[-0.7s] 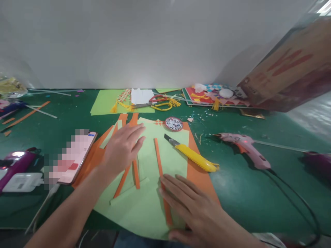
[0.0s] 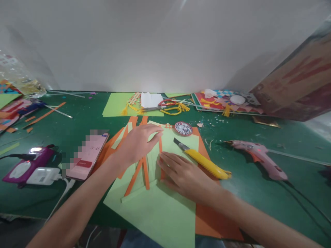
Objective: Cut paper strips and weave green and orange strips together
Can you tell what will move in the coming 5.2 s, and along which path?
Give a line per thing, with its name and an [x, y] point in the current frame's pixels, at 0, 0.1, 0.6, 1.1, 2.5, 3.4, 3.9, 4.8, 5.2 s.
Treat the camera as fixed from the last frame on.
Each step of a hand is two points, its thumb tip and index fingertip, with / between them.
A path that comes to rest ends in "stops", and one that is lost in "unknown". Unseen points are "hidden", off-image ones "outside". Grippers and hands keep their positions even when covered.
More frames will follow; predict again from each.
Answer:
orange paper strip: [161, 157] [163, 156] [164, 154] [165, 153] [206, 139] [209, 148] [187, 144] [190, 139] [189, 140]
orange paper strip: hidden hidden hidden hidden [174, 127] [171, 155] [173, 158] stops
left hand: [161, 133]/[165, 132] [162, 134]/[166, 134] [152, 134]/[152, 130] [135, 129]/[132, 119] [169, 134]/[174, 141] [174, 145]/[172, 146] [184, 151]/[184, 165] [186, 148]/[183, 163] [186, 149]/[183, 165]

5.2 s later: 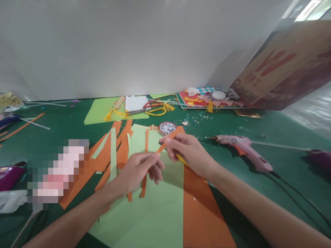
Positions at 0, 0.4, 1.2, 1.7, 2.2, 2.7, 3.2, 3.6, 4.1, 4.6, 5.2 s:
orange paper strip: [165, 143] [166, 140] [175, 132] [177, 133] [165, 145] [158, 160] [154, 164] [157, 167] [158, 167] [159, 170] [157, 172]
left hand: [162, 153]/[162, 171] [162, 153]/[162, 171] [161, 153]/[164, 171] [150, 145]/[156, 141] [152, 154]/[165, 153] [163, 157]/[162, 168] [160, 151]/[161, 158] [165, 157]/[165, 164] [167, 162]/[168, 168] [167, 163]/[170, 171] [166, 157]/[167, 167]
right hand: [163, 139]/[166, 150] [159, 142]/[161, 150] [173, 127]/[173, 140] [178, 122]/[178, 135] [163, 137]/[173, 153] [157, 160]/[173, 168] [161, 149]/[157, 147] [158, 153]/[161, 158] [161, 152]/[163, 153] [163, 154]/[163, 155] [161, 158]/[159, 158]

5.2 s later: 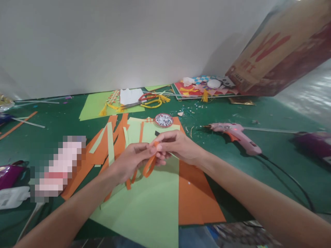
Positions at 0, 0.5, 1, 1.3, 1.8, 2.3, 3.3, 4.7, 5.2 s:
orange paper strip: [151, 161] [157, 158] [152, 161] [155, 162] [155, 162] [154, 161] [155, 164] [155, 157] [155, 156]
left hand: [159, 147]/[161, 156] [159, 143]/[154, 151] [159, 145]/[162, 148] [157, 144]/[162, 151] [158, 147]/[159, 153] [158, 146]/[158, 152] [160, 149]/[162, 157] [160, 147]/[164, 155] [162, 151]/[161, 165]
right hand: [154, 148]/[153, 148] [156, 139]/[152, 143] [156, 142]/[152, 147] [155, 144]/[153, 147] [154, 144]/[154, 148] [155, 144]/[155, 146] [155, 147]/[163, 153] [159, 140]/[163, 145] [159, 137]/[163, 143]

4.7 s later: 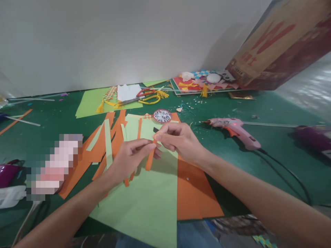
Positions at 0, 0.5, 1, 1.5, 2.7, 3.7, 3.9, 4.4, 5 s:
orange paper strip: [152, 154] [152, 153] [150, 149] [155, 142] [161, 136] [161, 136] [162, 136] [157, 141] [147, 149]
left hand: [156, 144]/[161, 152] [159, 148]/[158, 162] [155, 145]/[157, 158] [156, 148]/[154, 166] [158, 152]/[154, 169] [157, 152]/[160, 167] [157, 152]/[161, 167] [162, 152]/[165, 153] [154, 142]/[158, 155]
right hand: [155, 136]/[160, 142] [155, 134]/[160, 140] [158, 131]/[161, 136] [160, 124]/[170, 132] [167, 117]/[183, 130] [169, 116]/[183, 128] [169, 116]/[183, 128] [161, 123]/[171, 131] [149, 140]/[151, 138]

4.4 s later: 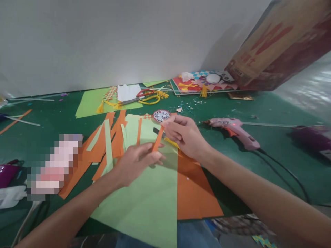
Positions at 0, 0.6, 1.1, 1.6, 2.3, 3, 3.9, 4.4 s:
orange paper strip: [158, 141] [147, 149] [147, 158] [152, 139] [158, 131] [158, 130] [155, 131] [152, 154]
orange paper strip: [138, 142] [138, 142] [138, 142] [138, 142] [138, 142] [138, 142] [138, 142] [135, 152]
left hand: [163, 151]/[165, 153] [154, 142]/[159, 155] [152, 139]/[161, 153] [153, 139]/[156, 153] [152, 140]/[153, 154] [149, 140]/[151, 156] [126, 125]/[134, 143] [140, 144]/[139, 138]
right hand: [162, 123]/[171, 131] [149, 139]/[151, 137] [152, 141]/[158, 146] [153, 139]/[156, 142] [166, 119]/[173, 126] [169, 117]/[175, 122] [166, 116]/[174, 123] [156, 139]/[154, 141]

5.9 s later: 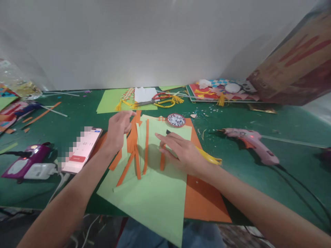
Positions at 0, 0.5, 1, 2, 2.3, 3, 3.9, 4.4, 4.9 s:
light green paper strip: [139, 137] [138, 144] [141, 144] [163, 134] [167, 137] [176, 131] [187, 152] [168, 144] [170, 147]
left hand: [132, 112]/[134, 117] [143, 121]/[143, 130] [140, 134]/[142, 122] [160, 136]/[160, 125] [165, 140]/[164, 133] [165, 141]/[163, 143] [160, 136]/[164, 140] [160, 132]/[163, 125] [161, 134]/[165, 132]
right hand: [162, 148]/[152, 136] [152, 168]/[142, 159] [151, 170]/[144, 163] [162, 136]/[163, 140] [163, 135]/[169, 143] [190, 112]/[190, 122] [181, 128]/[188, 140] [163, 146]/[168, 150] [161, 143]/[170, 152]

